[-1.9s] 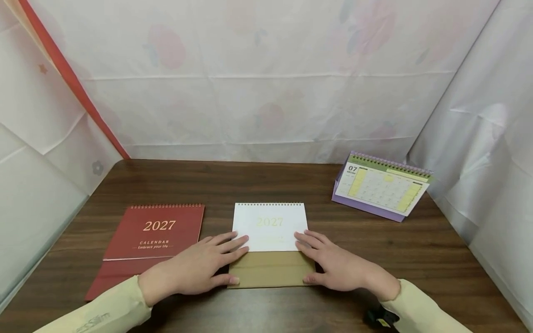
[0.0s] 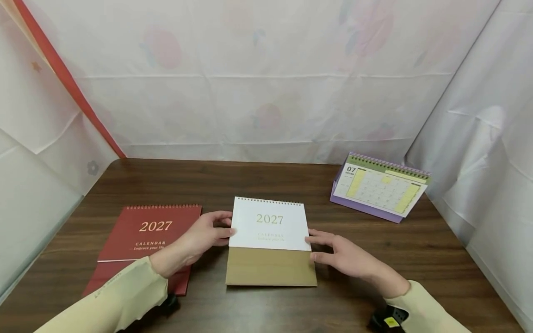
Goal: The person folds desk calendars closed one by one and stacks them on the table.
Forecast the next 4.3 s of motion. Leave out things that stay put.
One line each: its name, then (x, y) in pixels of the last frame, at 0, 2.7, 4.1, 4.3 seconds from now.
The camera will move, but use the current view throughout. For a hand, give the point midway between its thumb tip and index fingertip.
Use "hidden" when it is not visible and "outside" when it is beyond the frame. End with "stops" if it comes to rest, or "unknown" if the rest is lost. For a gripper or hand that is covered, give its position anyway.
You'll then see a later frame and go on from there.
white 2027 desk calendar with tan base: (270, 241) (145, 253) (143, 247) (143, 247)
left hand: (228, 225) (103, 226) (228, 213) unknown
right hand: (300, 248) (175, 252) (273, 218) unknown

